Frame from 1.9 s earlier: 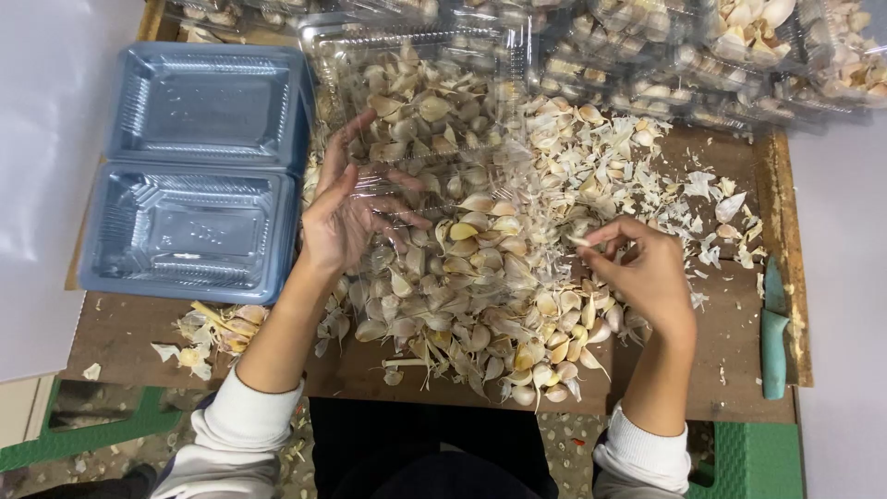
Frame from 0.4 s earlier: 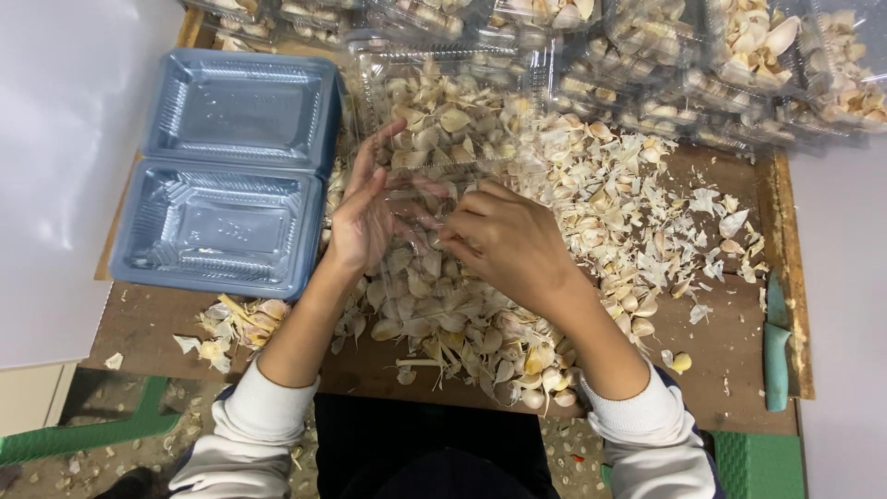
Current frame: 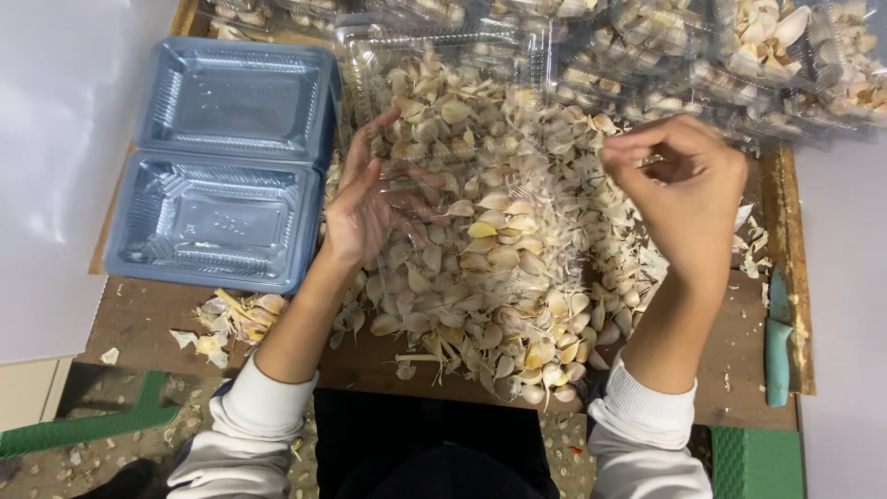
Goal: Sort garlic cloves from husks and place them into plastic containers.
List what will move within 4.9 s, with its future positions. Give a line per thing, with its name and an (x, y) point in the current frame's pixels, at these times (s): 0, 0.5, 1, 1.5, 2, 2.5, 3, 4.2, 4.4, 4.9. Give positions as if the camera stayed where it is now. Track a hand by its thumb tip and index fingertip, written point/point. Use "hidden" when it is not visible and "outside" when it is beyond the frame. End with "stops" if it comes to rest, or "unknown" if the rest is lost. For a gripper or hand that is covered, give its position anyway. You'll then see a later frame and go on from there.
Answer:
cream garlic clove: hidden hidden hidden (647, 301) (647, 301) (649, 289) (646, 240) (473, 221) stops
small white garlic clove: hidden hidden hidden hidden hidden hidden (625, 322) (625, 322) (627, 321) (629, 293)
left hand: (380, 163)/(399, 116) (381, 165)/(396, 117) (383, 162)/(392, 113) (387, 161)/(396, 109) (380, 161)/(389, 110) (380, 160)/(389, 110) (377, 163)/(393, 116) (387, 166)/(399, 116) (389, 165)/(397, 116) (380, 168)/(380, 115)
right hand: (611, 150)/(610, 143) (727, 165)/(732, 165) (766, 191)/(758, 186) (654, 314)/(643, 294) (647, 316)/(652, 288) (647, 303)/(659, 278) (647, 254)/(651, 232) (639, 339)/(627, 313) (628, 342)/(617, 311) (632, 308)/(634, 283)

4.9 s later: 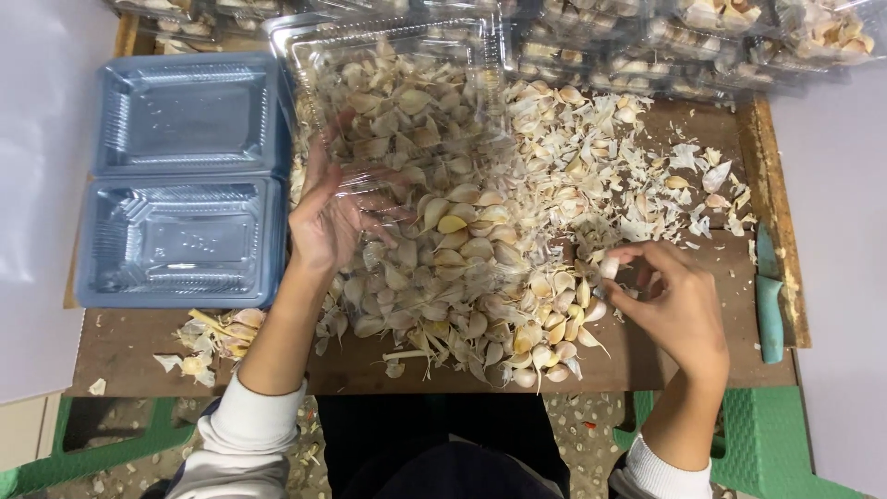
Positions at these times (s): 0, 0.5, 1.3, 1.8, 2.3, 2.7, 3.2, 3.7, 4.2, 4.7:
small white garlic clove: (608, 268) (435, 261) (410, 252) (412, 251) (405, 251) hidden hidden hidden hidden hidden
plump beige garlic clove: hidden (625, 306) (628, 300) (629, 298) (571, 227) (402, 218) (414, 212) (412, 210) (410, 205) (394, 210)
small tan garlic clove: hidden hidden hidden hidden hidden (619, 260) (619, 260) (619, 260) (616, 257) (571, 214)
left hand: (337, 170)/(333, 116) (330, 164)/(324, 126) (341, 172)/(351, 117) (337, 171)/(345, 116) (338, 172)/(351, 117) (328, 163)/(344, 110) (339, 162)/(353, 108) (334, 162)/(347, 112) (336, 155)/(350, 106) (338, 167)/(352, 120)
right hand: (615, 282)/(613, 257) (451, 285)/(429, 254) (578, 260)/(555, 242) (632, 308)/(619, 289) (579, 240)/(580, 211) (414, 226)/(409, 211) (437, 214)/(436, 202) (627, 248)/(631, 241) (605, 273)/(610, 252) (584, 232)/(574, 205)

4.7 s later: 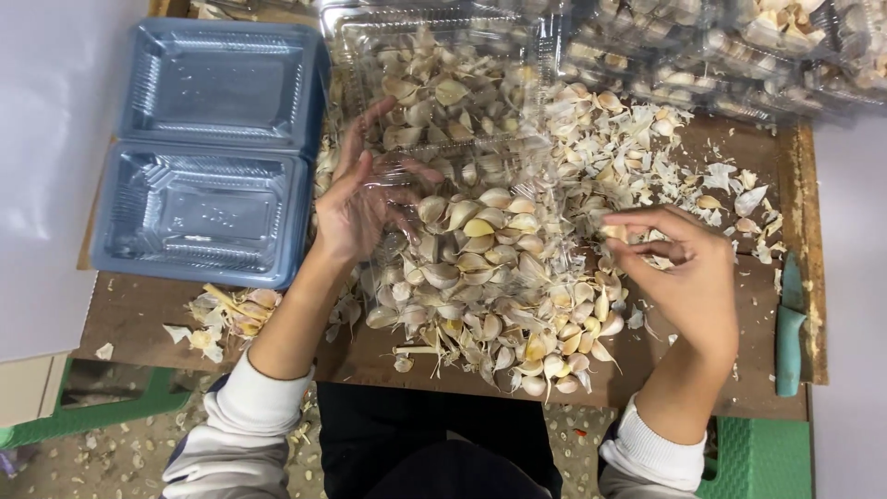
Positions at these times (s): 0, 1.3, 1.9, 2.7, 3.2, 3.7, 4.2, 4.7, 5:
plump beige garlic clove: (431, 209) (429, 206) (434, 208) (429, 209) (412, 213) (414, 219) stops
yellowish garlic clove: hidden hidden (692, 341) (537, 235) (502, 215) hidden hidden hidden hidden
pinkish garlic clove: hidden hidden hidden hidden hidden (699, 261) (712, 244) (520, 226) (434, 238)
right hand: (615, 247)/(609, 220) (639, 230)/(635, 219) (682, 354)/(686, 333) (529, 243)/(520, 223) (470, 219)/(468, 198) (706, 258)/(713, 253) (705, 255)/(712, 249) (518, 232)/(520, 217) (437, 255)/(437, 241)

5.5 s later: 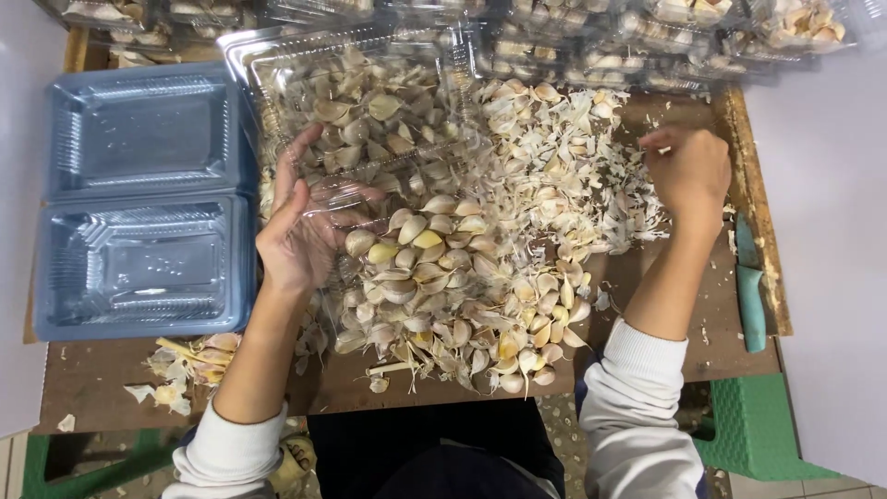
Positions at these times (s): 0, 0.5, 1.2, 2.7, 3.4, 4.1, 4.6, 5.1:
pink-tan garlic clove: hidden hidden hidden (438, 213) (405, 209) (382, 230) stops
pale husky garlic piece: hidden hidden hidden hidden hidden hidden (599, 171) (535, 200)
left hand: (300, 184)/(314, 129) (310, 181)/(320, 127) (309, 180)/(319, 130) (306, 184)/(321, 136) (311, 187)/(331, 135) (303, 184)/(322, 133) stops
right hand: (655, 152)/(641, 144) (648, 168)/(659, 170) (708, 180)/(705, 169) (458, 214)/(444, 200) (431, 213)/(424, 209) (620, 213)/(610, 192) (601, 191)/(603, 164) (535, 207)/(534, 189)

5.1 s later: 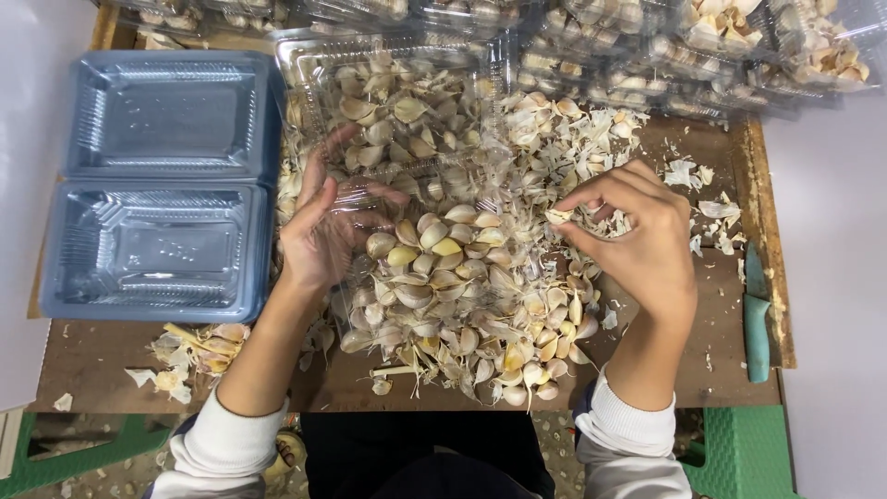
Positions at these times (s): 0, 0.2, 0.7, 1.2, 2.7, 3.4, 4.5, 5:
pale husky garlic piece: (559, 216) (587, 194) hidden hidden hidden hidden hidden hidden
small ivory garlic clove: hidden hidden hidden hidden (603, 196) (487, 238) hidden hidden
right hand: (558, 223)/(559, 205) (587, 206)/(592, 186) (729, 196)/(738, 180) (608, 206)/(597, 194) (596, 212)/(603, 200) (506, 249)/(483, 232) (474, 279)/(478, 258) (616, 179)/(614, 173)

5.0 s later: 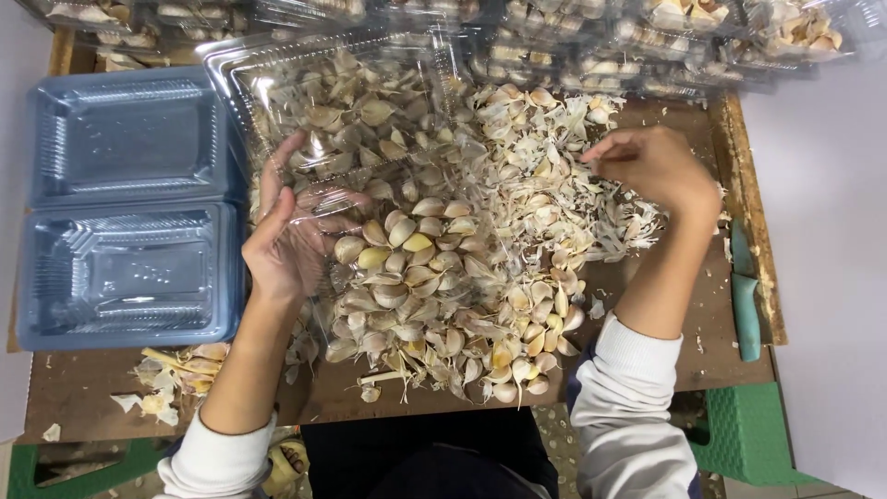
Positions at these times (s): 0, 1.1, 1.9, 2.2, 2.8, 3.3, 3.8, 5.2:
clear plastic clamshell container: (360, 175) (361, 177) (362, 182) (361, 188) (365, 192) (361, 183) stops
pale yellow garlic clove: hidden hidden (553, 156) (444, 228) (337, 292) hidden hidden hidden
left hand: (291, 187)/(301, 134) (280, 184)/(296, 138) (281, 196)/(302, 141) (277, 204)/(301, 145) (276, 199)/(305, 139) (273, 198)/(295, 141) (275, 194)/(294, 140) (279, 203)/(298, 146)
right hand: (589, 168)/(587, 162) (545, 185)/(537, 171) (558, 167)/(542, 141) (455, 247)/(433, 219) (344, 307)/(345, 290) (547, 195)/(539, 186) (559, 176)/(560, 168) (526, 206)/(522, 170)

